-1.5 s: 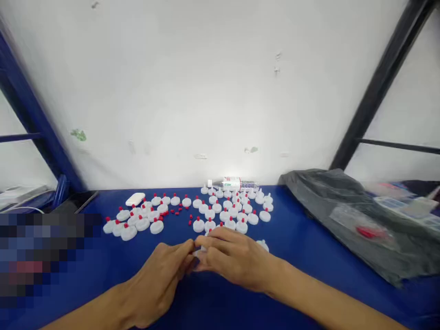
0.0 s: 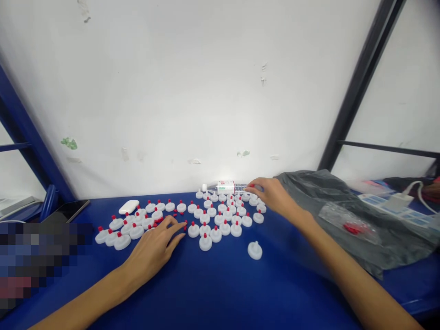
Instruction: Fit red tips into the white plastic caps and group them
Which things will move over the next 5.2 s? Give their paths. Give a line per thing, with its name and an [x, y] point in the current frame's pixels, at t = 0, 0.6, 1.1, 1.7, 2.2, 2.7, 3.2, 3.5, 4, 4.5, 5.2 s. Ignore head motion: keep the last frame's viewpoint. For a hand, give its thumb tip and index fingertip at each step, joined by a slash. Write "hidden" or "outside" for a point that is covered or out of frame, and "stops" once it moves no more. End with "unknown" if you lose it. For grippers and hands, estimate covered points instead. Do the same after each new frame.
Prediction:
white plastic cap: [261, 208] [261, 207] [261, 207] [244, 213] [200, 247] [200, 247] [189, 252] [187, 259] [223, 230] [271, 240] hidden
small red tip: hidden hidden hidden hidden [190, 242] [191, 247] [199, 239] [205, 234] [214, 226] [266, 231] hidden
left hand: [182, 233]/[187, 225] [181, 233]/[182, 234] [182, 233]/[182, 234] [184, 233]/[193, 233] [191, 242]/[198, 242] [194, 247]/[199, 240] [180, 246]/[180, 274] [179, 258]/[182, 279] [178, 229]/[185, 233] [178, 232]/[188, 225] [178, 232]/[186, 231]
right hand: [246, 188]/[247, 190] [246, 204]/[247, 207] [261, 206]/[262, 203] [243, 211]/[243, 213] [197, 259]/[201, 236] [202, 262]/[191, 234] [192, 266]/[180, 232] [188, 270]/[176, 240] [226, 230]/[219, 226] [266, 233]/[266, 236] [251, 251]/[252, 252]

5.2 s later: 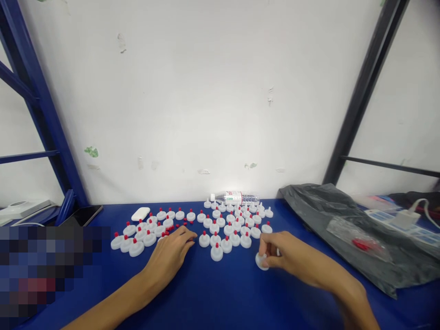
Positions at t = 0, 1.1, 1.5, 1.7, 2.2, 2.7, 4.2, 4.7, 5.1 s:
white plastic cap: [262, 261] [227, 267] [222, 254] [220, 255] [214, 266] [226, 253] [275, 221] hidden hidden
left hand: [190, 240]/[197, 240] [212, 268]/[221, 269] [214, 262]/[213, 256] [210, 260]/[210, 270] [203, 269]/[202, 294] [200, 250]/[202, 245] [185, 237]/[185, 237] stops
right hand: [265, 261]/[265, 263] [218, 291]/[218, 259] [222, 274]/[214, 247] [220, 272]/[213, 247] [213, 283]/[203, 270] [226, 261]/[216, 255] [276, 218]/[281, 220] [271, 209]/[272, 210] [265, 206]/[267, 210]

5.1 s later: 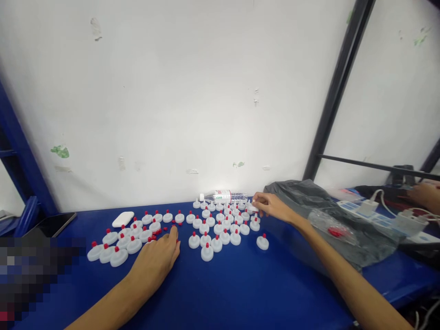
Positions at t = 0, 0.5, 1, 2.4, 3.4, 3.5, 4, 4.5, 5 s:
white plastic cap: [253, 207] [253, 208] [232, 210] [211, 258] [209, 255] [209, 256] [201, 277] [205, 265] [258, 208]
small red tip: hidden hidden [183, 242] hidden hidden [204, 266] [204, 288] [210, 270] [259, 202]
left hand: [175, 240]/[175, 239] [176, 242]/[175, 241] [186, 242]/[181, 245] [194, 260]/[206, 253] [196, 265]/[211, 263] [200, 265]/[210, 268] [204, 295]/[212, 260] [198, 275]/[206, 245] [180, 239]/[183, 225]
right hand: [253, 204]/[255, 207] [254, 203]/[257, 205] [232, 214]/[229, 209] [203, 267]/[209, 260] [205, 267]/[206, 256] [206, 265]/[205, 258] [207, 290]/[201, 282] [211, 273]/[206, 267] [259, 202]/[260, 205]

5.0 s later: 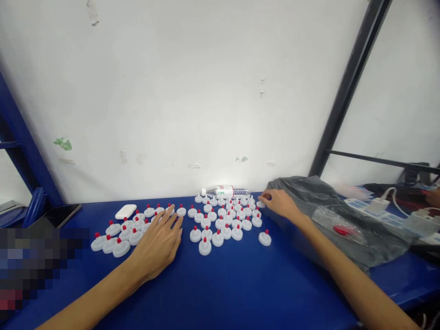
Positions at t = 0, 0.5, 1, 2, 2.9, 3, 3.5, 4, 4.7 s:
white plastic cap: hidden hidden [251, 202] [217, 241] [211, 253] [210, 254] [209, 262] [207, 269] [252, 200]
small red tip: hidden hidden hidden hidden [208, 262] [209, 266] [207, 276] hidden hidden
left hand: [180, 232]/[183, 219] [179, 231]/[182, 224] [174, 230]/[183, 228] [199, 255]/[207, 253] [202, 265]/[209, 272] [202, 266]/[211, 273] [208, 283]/[208, 235] [211, 290]/[214, 260] [185, 242]/[186, 225]
right hand: [261, 197]/[262, 201] [252, 197]/[248, 202] [254, 198]/[254, 198] [215, 247]/[211, 243] [211, 260]/[208, 255] [212, 260]/[208, 256] [210, 275]/[207, 270] [211, 274]/[205, 277] [253, 196]/[250, 196]

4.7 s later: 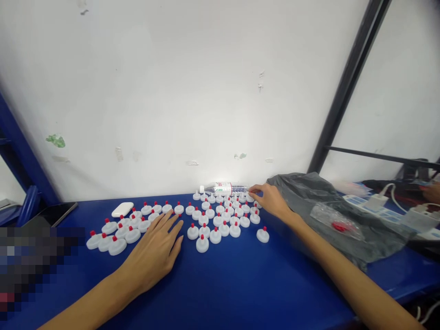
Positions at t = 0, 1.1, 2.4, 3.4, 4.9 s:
white plastic cap: hidden hidden [215, 234] [207, 245] [226, 212]
left hand: [182, 239]/[184, 223] [180, 239]/[194, 223] [192, 236]/[198, 234] [198, 245]/[198, 248] [179, 232]/[181, 229]
right hand: [252, 193]/[249, 192] [251, 187]/[249, 195] [215, 244]/[210, 234] [209, 254]/[201, 240] [226, 215]/[218, 212]

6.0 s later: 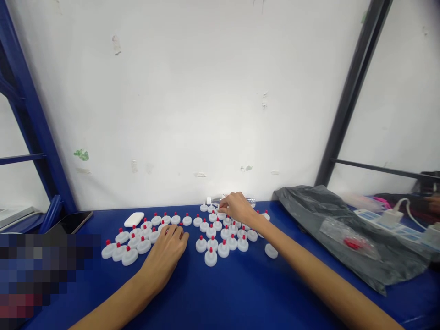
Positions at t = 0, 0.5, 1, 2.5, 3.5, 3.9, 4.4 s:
white plastic cap: hidden hidden [241, 203] [211, 246] [204, 250] [214, 220] [258, 207]
small red tip: hidden hidden hidden [203, 243] [193, 250] [208, 219] hidden
left hand: [172, 245]/[185, 241] [175, 246]/[187, 244] [175, 245]/[190, 240] [197, 248]/[204, 243] [191, 252]/[192, 268] [190, 235]/[197, 236] [175, 236]/[174, 235]
right hand: [219, 210]/[221, 210] [220, 209]/[221, 209] [236, 196]/[237, 198] [202, 263]/[206, 241] [200, 270]/[198, 246] [217, 226]/[207, 218] [254, 197]/[253, 197]

